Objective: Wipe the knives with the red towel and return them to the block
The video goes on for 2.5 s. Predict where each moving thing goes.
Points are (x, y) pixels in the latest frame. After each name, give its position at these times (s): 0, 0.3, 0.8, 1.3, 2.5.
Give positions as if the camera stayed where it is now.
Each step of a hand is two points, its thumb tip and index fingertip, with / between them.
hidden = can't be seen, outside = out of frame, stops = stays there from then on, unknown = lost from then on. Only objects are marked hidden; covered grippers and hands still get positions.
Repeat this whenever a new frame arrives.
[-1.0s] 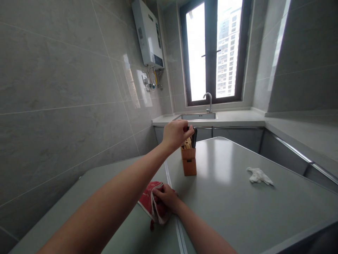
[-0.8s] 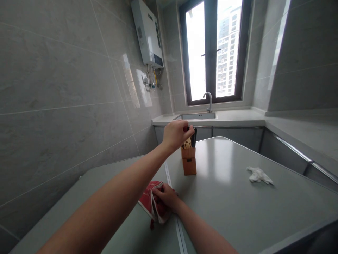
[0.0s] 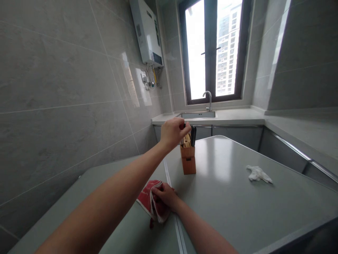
left hand: (188, 123)/(181, 132) (189, 126)/(183, 134) (188, 122)/(182, 131) (189, 124)/(184, 132) (204, 129)/(188, 134)

